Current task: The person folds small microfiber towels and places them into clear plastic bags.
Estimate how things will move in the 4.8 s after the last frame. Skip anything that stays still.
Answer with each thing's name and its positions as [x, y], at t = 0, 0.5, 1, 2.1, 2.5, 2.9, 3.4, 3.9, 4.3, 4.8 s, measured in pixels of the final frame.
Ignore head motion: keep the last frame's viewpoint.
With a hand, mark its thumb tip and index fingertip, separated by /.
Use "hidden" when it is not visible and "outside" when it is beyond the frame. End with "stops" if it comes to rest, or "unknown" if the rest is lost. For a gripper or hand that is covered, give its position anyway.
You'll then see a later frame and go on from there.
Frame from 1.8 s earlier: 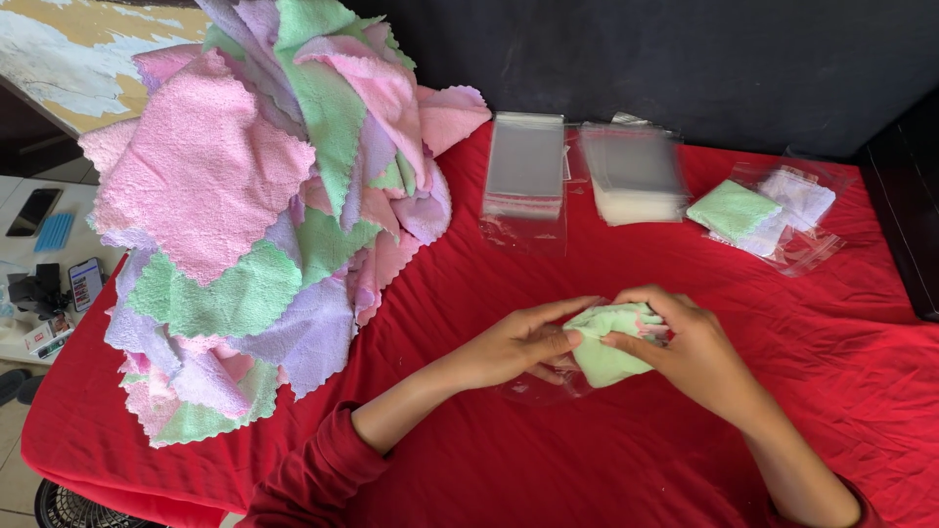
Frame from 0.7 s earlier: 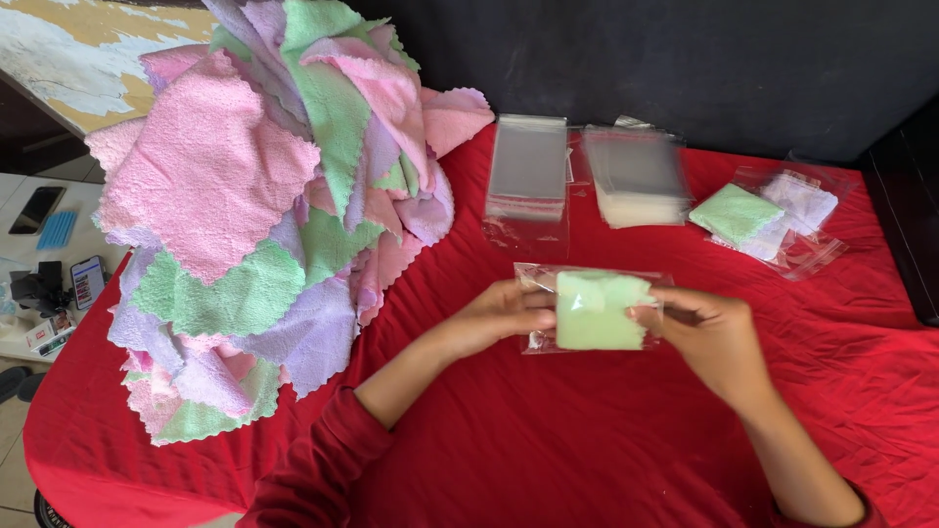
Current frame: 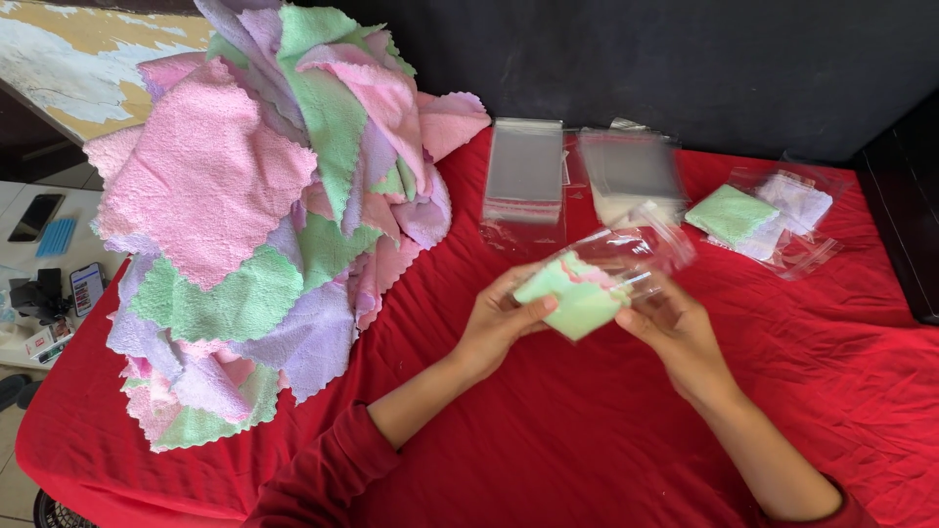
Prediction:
green microfiber towel: [574, 296] [602, 342] [563, 325] [784, 189] stops
clear plastic bag: [605, 273] [603, 311] [564, 298] [784, 180] stops
pink microfiber towel: [205, 170] [205, 170] [205, 170] [205, 170] [205, 170] [224, 170] [529, 355] [567, 333] [587, 278] [562, 334]
left hand: [558, 299]/[552, 261] [572, 326]/[567, 275] [535, 277]/[535, 264] [577, 414]/[594, 364] [401, 211]/[400, 228] [340, 172]/[330, 177] [611, 418]/[612, 412] [522, 275]/[528, 269] [496, 270]/[503, 271] [472, 375]/[480, 378]
right hand: [623, 309]/[642, 259] [623, 293]/[631, 273] [581, 335]/[581, 302] [656, 301]/[657, 269] [581, 373]/[574, 324] [581, 371]/[574, 326] [596, 377]/[581, 321] [656, 334]/[654, 310] [675, 322]/[683, 307] [660, 406]/[654, 385]

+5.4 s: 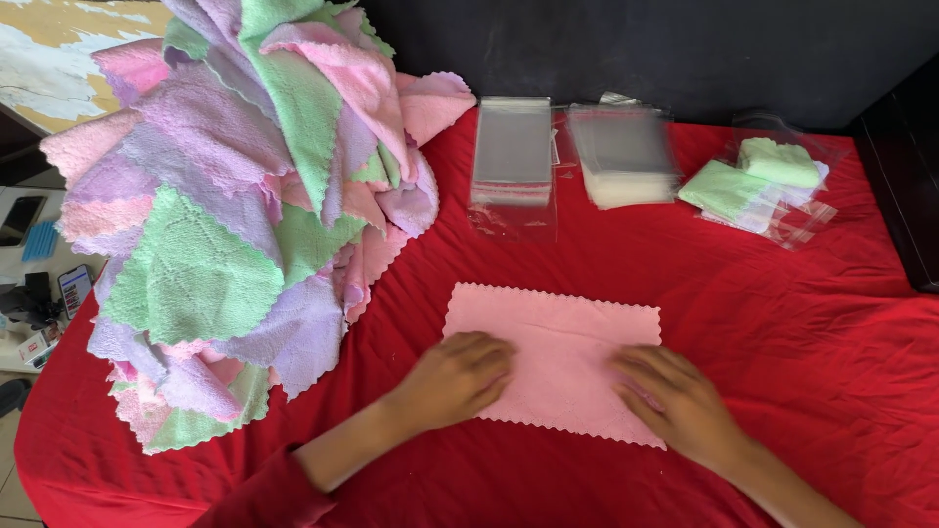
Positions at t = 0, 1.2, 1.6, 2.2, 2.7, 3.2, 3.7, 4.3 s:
pink microfiber towel: [555, 362] [610, 363] [602, 354] [589, 363] [571, 355] [577, 328] [578, 321] [576, 320]
left hand: [511, 383]/[511, 364] [609, 340]/[617, 314] [671, 399]/[653, 357] [593, 326]/[587, 309] [558, 309]/[548, 300] [557, 304]/[568, 337] [590, 361]/[597, 305] [556, 309]/[576, 284]
right hand: [617, 395]/[607, 369] [670, 329]/[674, 314] [667, 352]/[676, 376] [602, 356]/[620, 370] [612, 399]/[583, 379] [603, 333]/[590, 337] [602, 290]/[596, 291] [604, 219]/[604, 219]

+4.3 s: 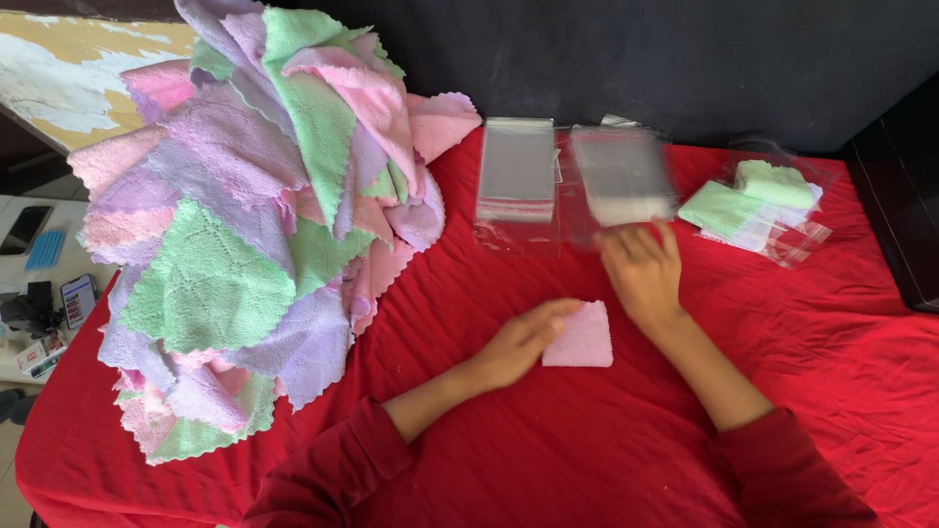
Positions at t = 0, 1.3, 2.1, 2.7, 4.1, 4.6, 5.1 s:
pink microfiber towel: [578, 336] [578, 339] [578, 339] [598, 351] [615, 326] [587, 347] [545, 382]
clear plastic bag: [612, 202] [545, 311] [542, 318] [544, 319] [541, 365] [543, 364] [547, 370]
left hand: [558, 325]/[577, 301] [539, 288]/[545, 282] [547, 290]/[561, 266] [502, 265]/[545, 280] [553, 317]/[591, 319] [565, 339]/[587, 310] [546, 314]/[590, 305]
right hand: [604, 237]/[605, 237] [600, 283]/[595, 274] [580, 327]/[558, 314] [595, 338]/[596, 322] [624, 328]/[633, 317] [598, 350]/[591, 313] [579, 374]/[568, 355]

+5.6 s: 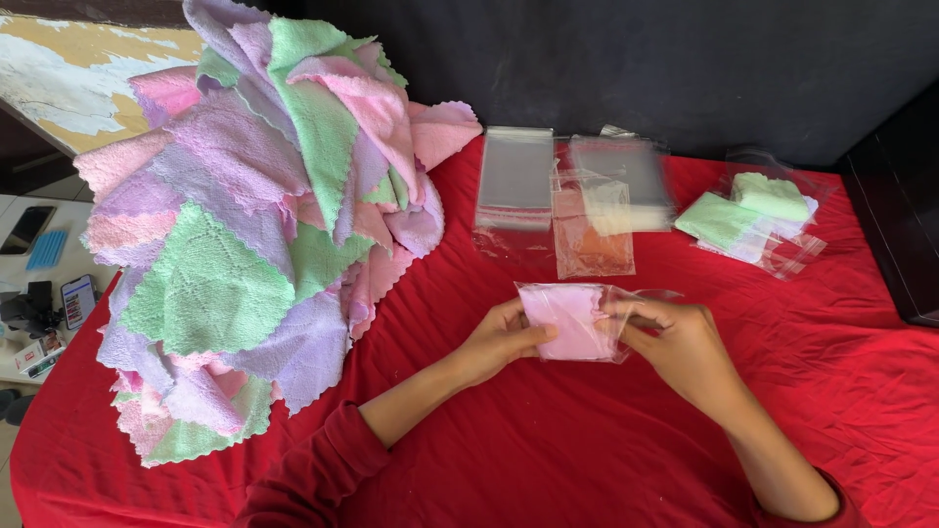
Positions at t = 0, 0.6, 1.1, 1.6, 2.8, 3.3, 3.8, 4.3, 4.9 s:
pink microfiber towel: [568, 321] [556, 296] [581, 337] [571, 309] [711, 172] stops
clear plastic bag: [590, 323] [578, 275] [580, 312] [561, 292] [716, 167] stops
pink microfiber towel: [373, 110] [373, 110] [373, 110] [373, 110] [373, 110] [369, 106] [538, 415] [554, 314] [574, 407]
left hand: [553, 329]/[561, 303] [574, 342]/[549, 280] [544, 299]/[548, 283] [535, 293]/[542, 280] [505, 278]/[503, 252] [312, 72]/[314, 82] [566, 327]/[582, 316] [518, 223]/[530, 210] [478, 451]/[474, 441]
right hand: [608, 324]/[604, 308] [622, 282]/[616, 283] [615, 284]/[608, 277] [607, 300]/[602, 266] [573, 369]/[566, 335] [566, 373]/[554, 338] [613, 373]/[582, 313] [632, 339]/[623, 334] [670, 481]/[665, 464]

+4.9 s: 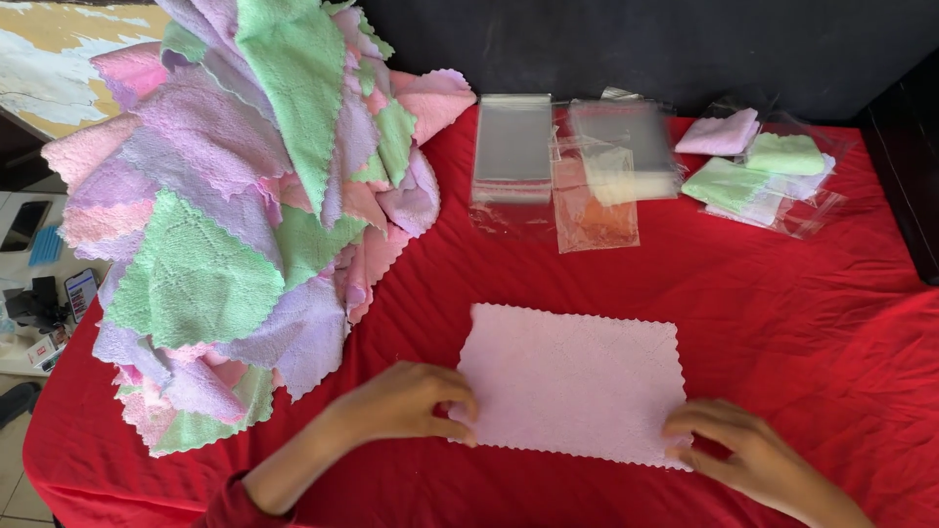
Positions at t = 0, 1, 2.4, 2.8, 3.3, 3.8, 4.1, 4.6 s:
pink microfiber towel: [572, 384] [583, 384] [583, 381] [577, 378] [574, 383] [581, 343] stops
clear plastic bag: [596, 199] [596, 199] [596, 199] [596, 199] [596, 199] [596, 199] [596, 199] [574, 248]
left hand: [475, 433]/[471, 423] [500, 356]/[496, 337] [587, 326]/[573, 316] [572, 317]/[556, 314] [573, 362]/[586, 368] [576, 354]/[566, 338] [592, 390]/[603, 347] [513, 267]/[547, 267]
right hand: [671, 455]/[665, 437] [684, 357]/[690, 352] [580, 394]/[597, 396] [613, 470]/[585, 447] [610, 424]/[591, 410] [598, 324]/[593, 336] [609, 287]/[608, 287] [609, 272]/[604, 265]

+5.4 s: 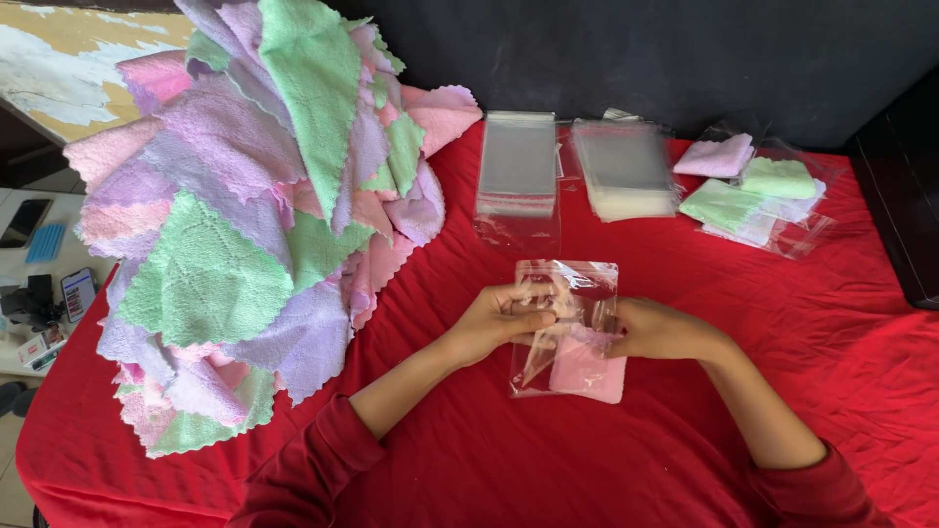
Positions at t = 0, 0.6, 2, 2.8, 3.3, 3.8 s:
pink microfiber towel: [590, 364] [622, 279] [587, 326] [546, 361] [581, 300] [545, 277]
clear plastic bag: [563, 326] [580, 359] [540, 366] [531, 363] [579, 303] [566, 258]
left hand: [551, 321]/[561, 287] [573, 355]/[587, 313] [570, 360]/[586, 303] [563, 341]/[587, 309] [542, 306]/[552, 280] [537, 282]/[534, 246]
right hand: [598, 357]/[598, 336] [657, 295]/[679, 233] [581, 337]/[609, 256] [578, 360]/[567, 340] [618, 314]/[619, 296] [630, 300]/[645, 234]

